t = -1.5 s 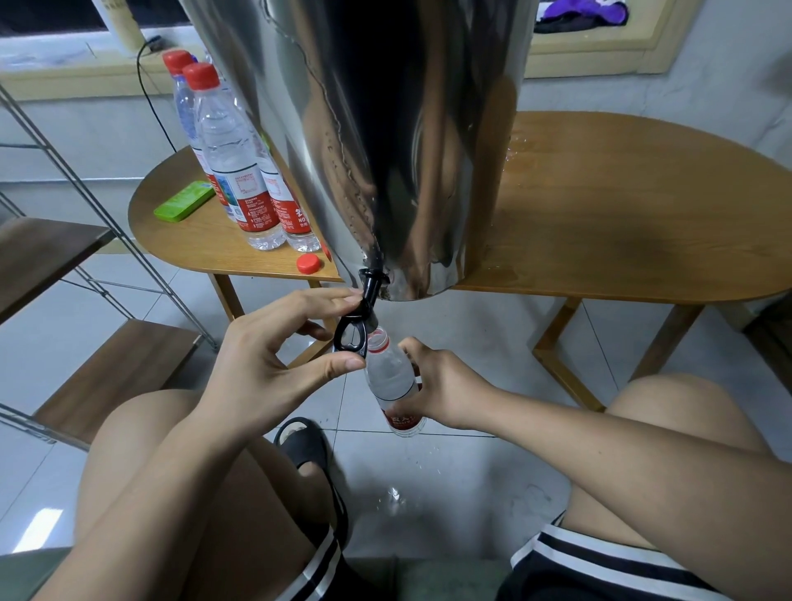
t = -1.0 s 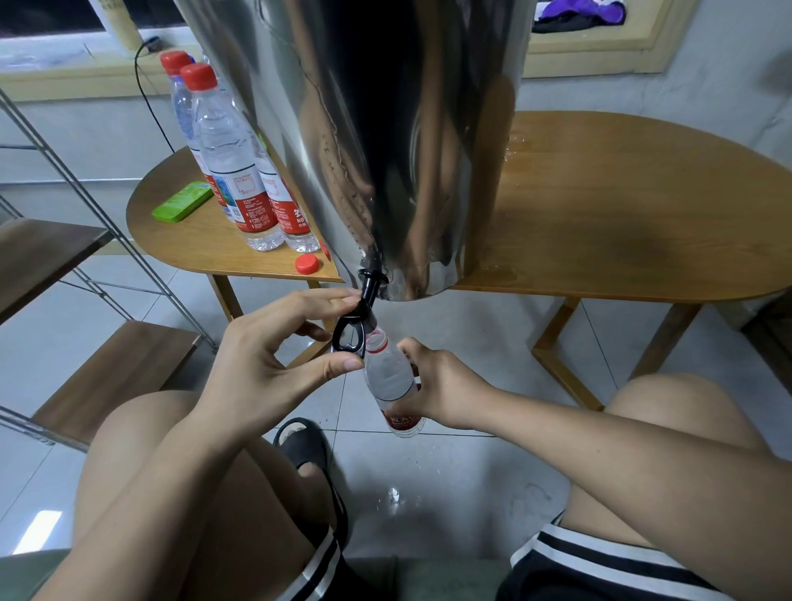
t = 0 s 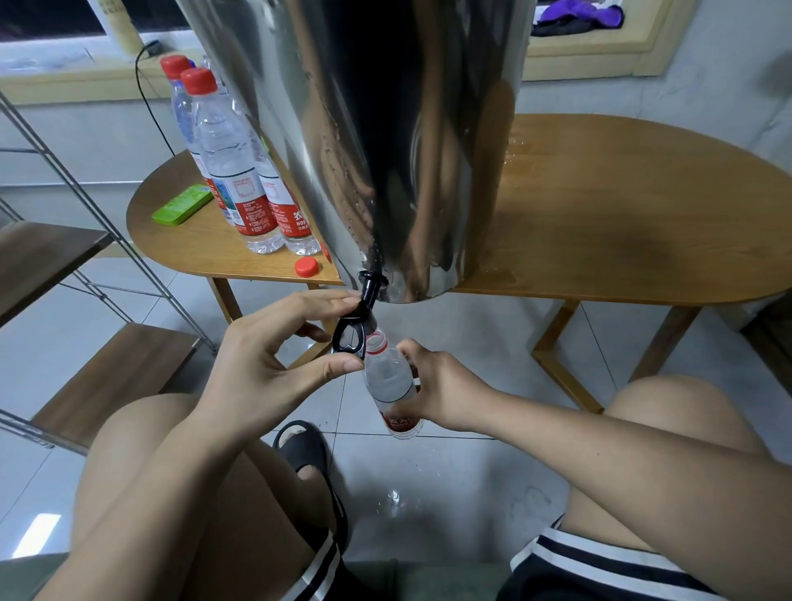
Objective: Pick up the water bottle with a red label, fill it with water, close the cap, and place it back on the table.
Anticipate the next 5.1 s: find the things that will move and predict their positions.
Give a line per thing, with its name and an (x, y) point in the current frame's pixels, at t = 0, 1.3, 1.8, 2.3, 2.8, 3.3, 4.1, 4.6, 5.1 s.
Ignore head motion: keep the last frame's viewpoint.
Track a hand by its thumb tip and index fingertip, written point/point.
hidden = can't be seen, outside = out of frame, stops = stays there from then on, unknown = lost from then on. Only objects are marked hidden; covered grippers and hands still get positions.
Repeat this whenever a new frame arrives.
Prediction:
clear water bottle with red label: (391, 385) (396, 363) (393, 368) (392, 368) (393, 367) (393, 373) stops
red bottle cap: (306, 266) (306, 266) (307, 269) (317, 260) (321, 268) (336, 299) (352, 337) (347, 345) (341, 333)
steel water dispenser with black tap: (380, 126) (428, 98) stops
left hand: (356, 356)/(349, 303) (327, 276)/(322, 258) (318, 278)/(323, 269) (329, 272)/(311, 271) (335, 272)/(323, 260) (347, 308)/(353, 294) (369, 353)/(368, 331) (362, 364)/(375, 340) (366, 349)/(364, 327)
right hand: (383, 409)/(396, 367) (386, 390)/(396, 339) (383, 394)/(391, 340) (383, 394)/(391, 343) (385, 393)/(393, 342) (383, 397)/(393, 350) (395, 412)/(402, 362) (399, 410)/(396, 356) (395, 409)/(395, 353)

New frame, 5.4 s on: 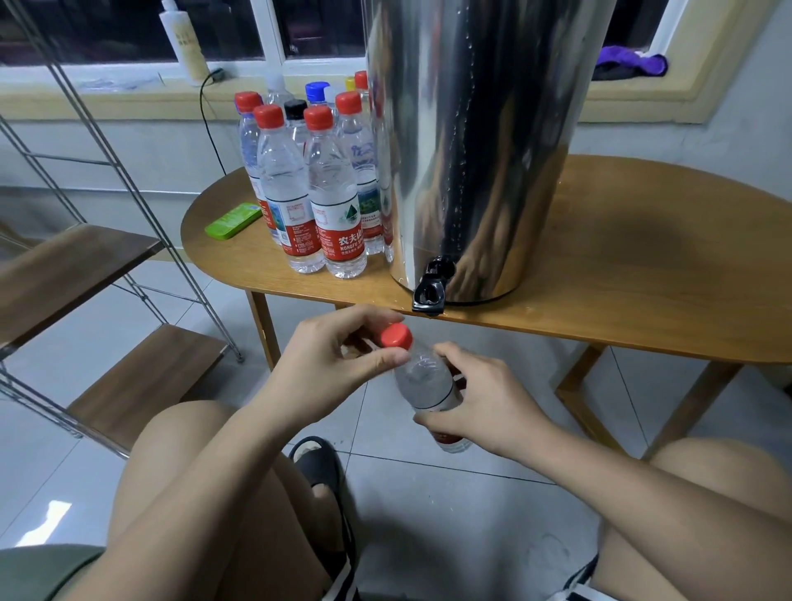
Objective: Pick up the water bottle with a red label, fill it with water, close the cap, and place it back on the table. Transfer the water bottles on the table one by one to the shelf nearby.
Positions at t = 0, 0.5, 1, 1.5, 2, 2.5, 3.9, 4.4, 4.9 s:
clear water bottle with red label: (428, 388) (318, 356) (222, 195) (240, 202) (243, 200) (170, 206) outside outside outside
red bottle cap: (396, 336) (278, 289) (180, 114) (216, 134) (218, 128) (129, 134) outside outside outside
clear water bottle with red label: (334, 195) (334, 195) (334, 195) (334, 195) (334, 193) (362, 237) (47, 193) (41, 187) (38, 187)
left hand: (405, 356)/(400, 320) (331, 420)/(333, 345) (240, 244)/(232, 201) (247, 231)/(244, 188) (241, 221)/(228, 188) (170, 221)/(153, 200) (16, 213)/outside (14, 212)/outside (82, 199)/(68, 193)
right hand: (415, 419)/(424, 355) (295, 397)/(307, 310) (190, 213)/(225, 150) (260, 128)/(268, 106) (292, 188)/(342, 136) (298, 272)/(375, 245) (34, 198)/(29, 164) (29, 195)/(45, 159) (53, 163)/(69, 145)

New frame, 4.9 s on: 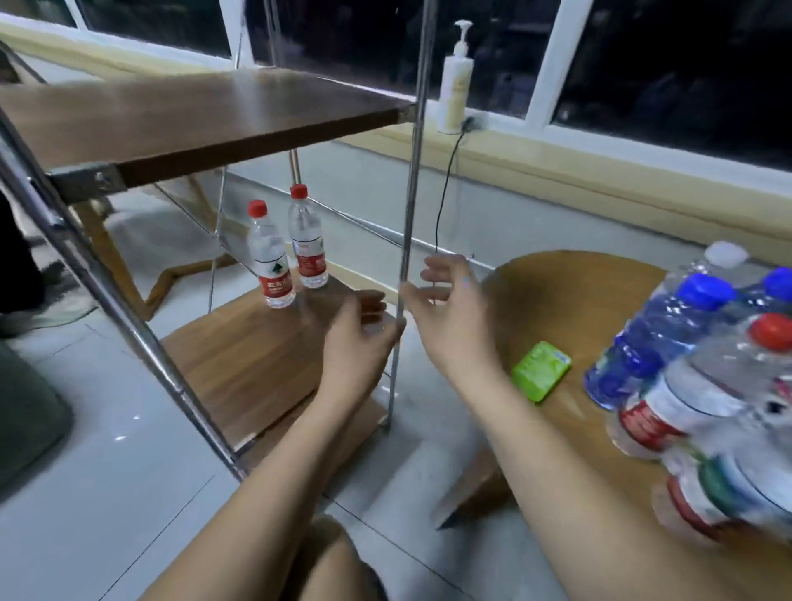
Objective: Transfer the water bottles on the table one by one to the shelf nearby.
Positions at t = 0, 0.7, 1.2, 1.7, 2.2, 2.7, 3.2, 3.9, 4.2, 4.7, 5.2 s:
clear water bottle with red label: (736, 486) (736, 486) (742, 477) (431, 327) (345, 275) (327, 248) stops
clear water bottle with red label: (693, 390) (693, 390) (675, 403) (367, 320) (251, 295) (235, 271) stops
white bottle with black cap: outside outside outside outside outside outside outside outside outside outside (774, 466)
left hand: (402, 317)/(384, 300) (692, 438)/(655, 371) (705, 452)/(655, 403) (391, 346)/(355, 323) (274, 307)/(241, 296) (253, 292)/(223, 279) (293, 295)/(262, 291) (576, 354)/(550, 330) (722, 421)/(687, 390) outside/(761, 410) (786, 485)/(723, 427)
right hand: (404, 284)/(425, 263) outside (709, 486)/outside (405, 348)/(445, 313) (331, 279)/(352, 257) (317, 256)/(334, 233) (329, 255)/(354, 236) (632, 386)/(663, 360) outside outside outside

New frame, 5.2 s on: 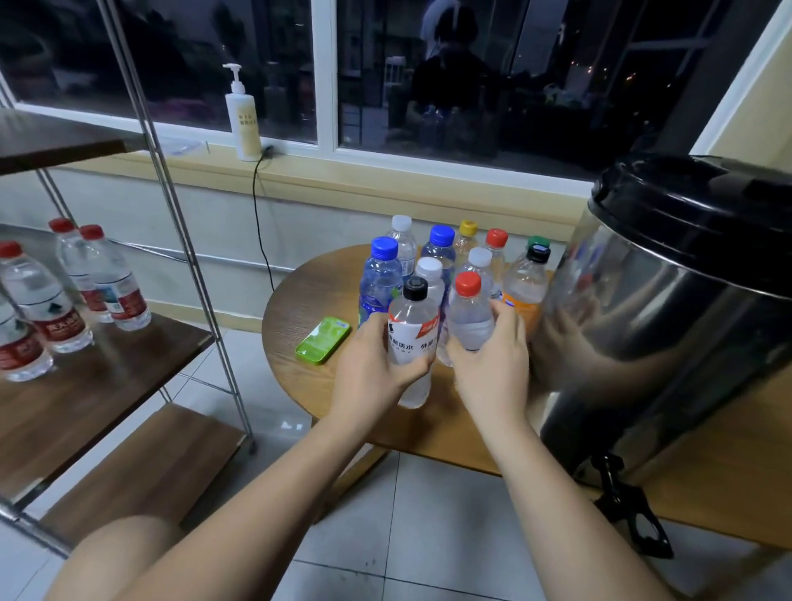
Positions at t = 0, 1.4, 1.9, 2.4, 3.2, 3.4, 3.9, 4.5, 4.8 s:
clear water bottle with red label: (469, 326) (83, 306) (76, 300) stops
white bottle with black cap: (412, 342) outside outside outside stops
blue bottle with blue cap: (380, 285) (380, 285) (380, 285) (380, 285) (381, 295) (383, 296) (326, 319) (49, 365) outside
clear bottle with white cap and pale label: (478, 269) (478, 269) (478, 269) (478, 269) (478, 269) (461, 310) (445, 315) (148, 329) (70, 339)
left hand: (433, 354)/(402, 332) outside outside (152, 304)/(120, 301) (398, 312)/(368, 272) (399, 308)/(374, 276) (348, 332)/(316, 293) (90, 368)/(34, 347) (12, 366)/outside
right hand: (449, 335)/(490, 301) (49, 307)/(73, 277) (60, 309)/(87, 275) (166, 290)/(189, 266) (463, 271)/(486, 236) (460, 285)/(484, 244) (423, 306)/(451, 275) (117, 324)/(152, 291) (30, 337)/(53, 294)

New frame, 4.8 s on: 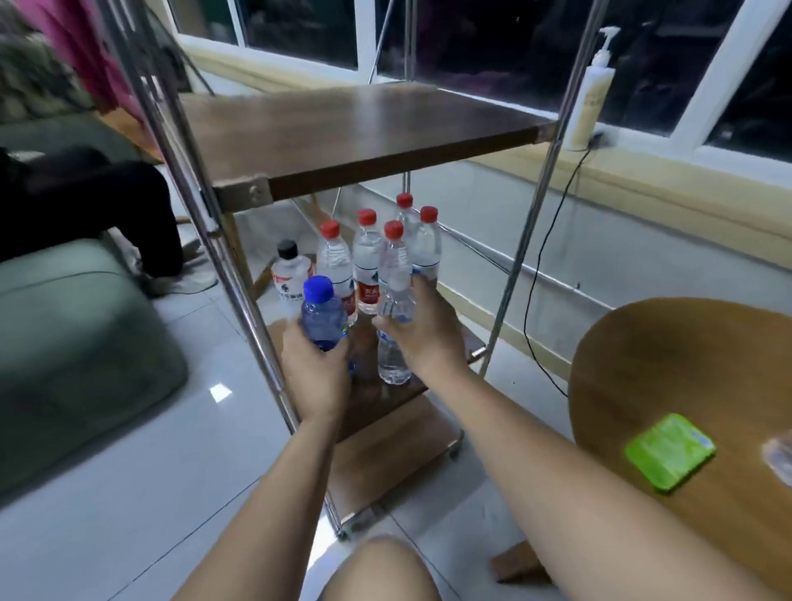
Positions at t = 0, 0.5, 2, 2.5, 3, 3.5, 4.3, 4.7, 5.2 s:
blue bottle with blue cap: (325, 328) (308, 319) (316, 303) stops
clear bottle with white cap and pale label: (396, 327) (374, 302) (361, 287) stops
clear bottle with white cap and blue label: outside outside outside outside outside (493, 401) (333, 339) (229, 285) (229, 285)
short bottle with white cap and red-white label: outside outside outside outside outside (601, 407) (383, 362) (365, 371) (334, 368)
left hand: (349, 333)/(323, 320) (340, 341)/(307, 321) (655, 401)/(628, 366) outside outside (505, 406)/(467, 356) (355, 350)/(322, 325) (356, 438)/(361, 421) (304, 396)/(281, 359)
right hand: (371, 315)/(397, 278) (360, 326)/(379, 304) outside outside outside (575, 394)/(633, 375) (361, 368)/(390, 333) (362, 417)/(362, 365) (340, 416)/(329, 370)

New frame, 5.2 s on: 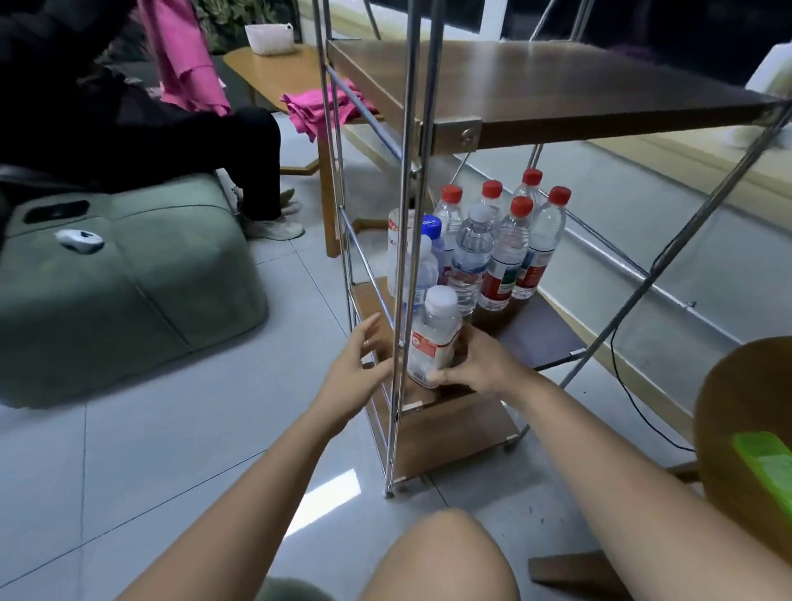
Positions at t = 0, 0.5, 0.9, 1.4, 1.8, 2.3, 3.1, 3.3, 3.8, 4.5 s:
short bottle with white cap and red-white label: (433, 337) (388, 312) (381, 287) stops
blue bottle with blue cap: outside outside outside outside outside outside outside outside outside (545, 335)
orange-label bottle with black cap: outside outside outside outside outside outside outside outside outside (597, 347)
left hand: (404, 358)/(385, 317) (403, 344)/(371, 279) (399, 311)/(379, 269) (376, 323)/(358, 307) (473, 403)/(460, 403) outside outside outside outside (562, 338)/(544, 294)
right hand: (433, 384)/(430, 338) (390, 348)/(387, 313) (387, 316)/(383, 319) (449, 332)/(445, 317) (611, 399)/(603, 376) outside unknown

